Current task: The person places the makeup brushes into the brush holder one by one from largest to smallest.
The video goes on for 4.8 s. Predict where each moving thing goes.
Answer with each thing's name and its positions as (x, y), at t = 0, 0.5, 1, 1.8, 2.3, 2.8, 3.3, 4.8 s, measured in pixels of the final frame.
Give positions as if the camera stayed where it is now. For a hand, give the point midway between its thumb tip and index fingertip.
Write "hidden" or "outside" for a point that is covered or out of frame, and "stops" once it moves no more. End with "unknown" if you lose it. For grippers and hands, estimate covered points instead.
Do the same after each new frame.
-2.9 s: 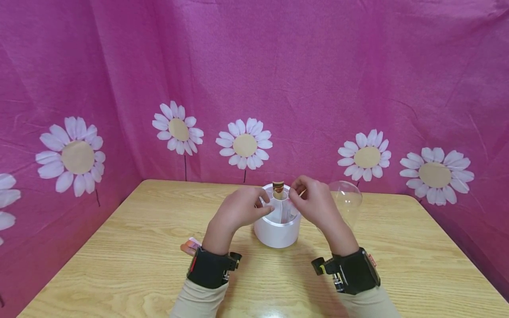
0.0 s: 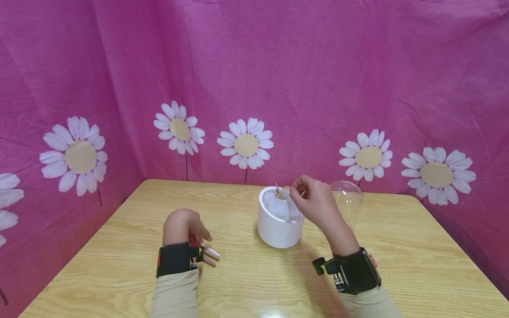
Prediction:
pink makeup brush with orange bristles: hidden hidden (222, 230) (238, 190) (263, 179) (277, 190) (283, 188) (293, 190)

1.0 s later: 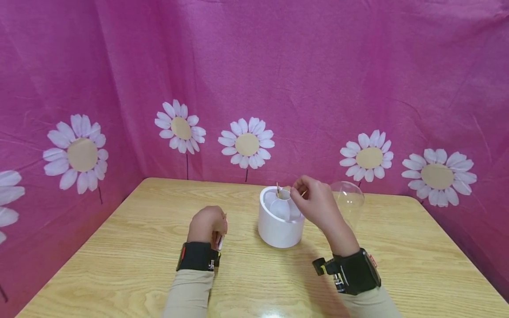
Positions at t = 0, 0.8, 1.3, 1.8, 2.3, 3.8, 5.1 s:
pink makeup brush with orange bristles: (223, 230) (239, 189) (265, 179) (278, 190) (284, 188) (294, 190) (291, 208)
left hand: (227, 229) (245, 193) (270, 181) (280, 193) (279, 195) (275, 207) (278, 206)
right hand: (295, 191) (294, 191) (287, 191) (285, 185) (291, 181) (303, 177) (295, 199)

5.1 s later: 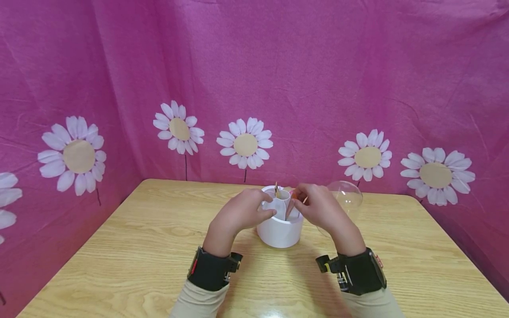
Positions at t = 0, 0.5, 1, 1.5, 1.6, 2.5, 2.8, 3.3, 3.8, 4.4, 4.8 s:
rose-gold makeup brush: hidden hidden hidden hidden hidden (217, 234) (217, 234) (217, 234) (214, 232) (214, 222) (229, 200)
left hand: (276, 206) (277, 206) (277, 206) (276, 206) (276, 206) (248, 196) (232, 202) (217, 222) (219, 229) (218, 217) (236, 197)

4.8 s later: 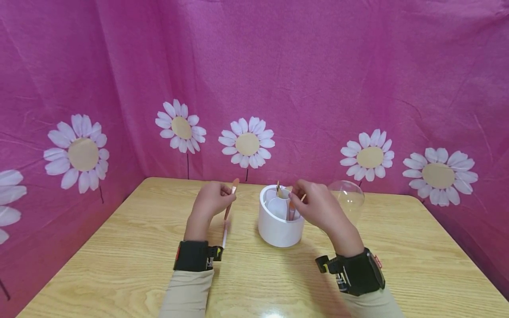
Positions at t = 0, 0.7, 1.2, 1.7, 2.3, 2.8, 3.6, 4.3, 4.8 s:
rose-gold makeup brush: (231, 199) (270, 190) (280, 196) (282, 193) (290, 189) (292, 192) (287, 206) (282, 214) (282, 214)
left hand: (237, 196) (275, 188) (284, 193) (282, 193) (272, 197) (270, 197) (272, 199) (269, 203) (269, 203)
right hand: (293, 197) (289, 188) (286, 183) (290, 182) (296, 178) (298, 179) (289, 193) (286, 202) (287, 205)

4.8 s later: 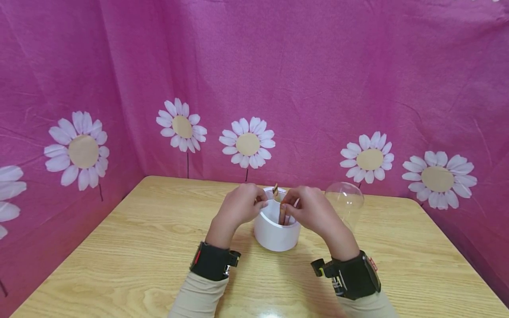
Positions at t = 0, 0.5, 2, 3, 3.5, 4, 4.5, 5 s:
thin white makeup brush: hidden hidden hidden hidden (224, 234) (232, 217) (240, 199) (248, 181)
left hand: (269, 203) (269, 203) (268, 202) (277, 208) (236, 219) unknown
right hand: (287, 205) (287, 203) (290, 201) (291, 200) (291, 199) (290, 199) (289, 199) (289, 193)

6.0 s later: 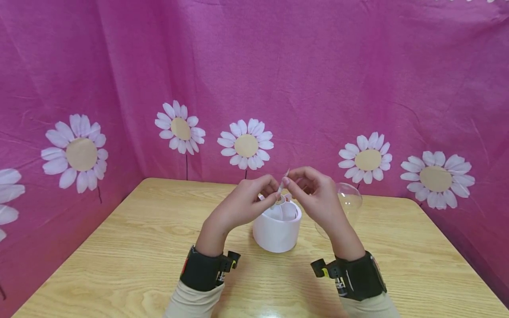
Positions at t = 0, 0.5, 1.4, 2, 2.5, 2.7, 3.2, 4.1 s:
thin white makeup brush: (280, 188) (285, 191) (284, 207) (283, 213) (283, 216) (283, 216) (284, 216) hidden
left hand: (281, 195) (272, 196) (272, 205) stops
right hand: (288, 180) (290, 181) (288, 199) (288, 205) (288, 208) stops

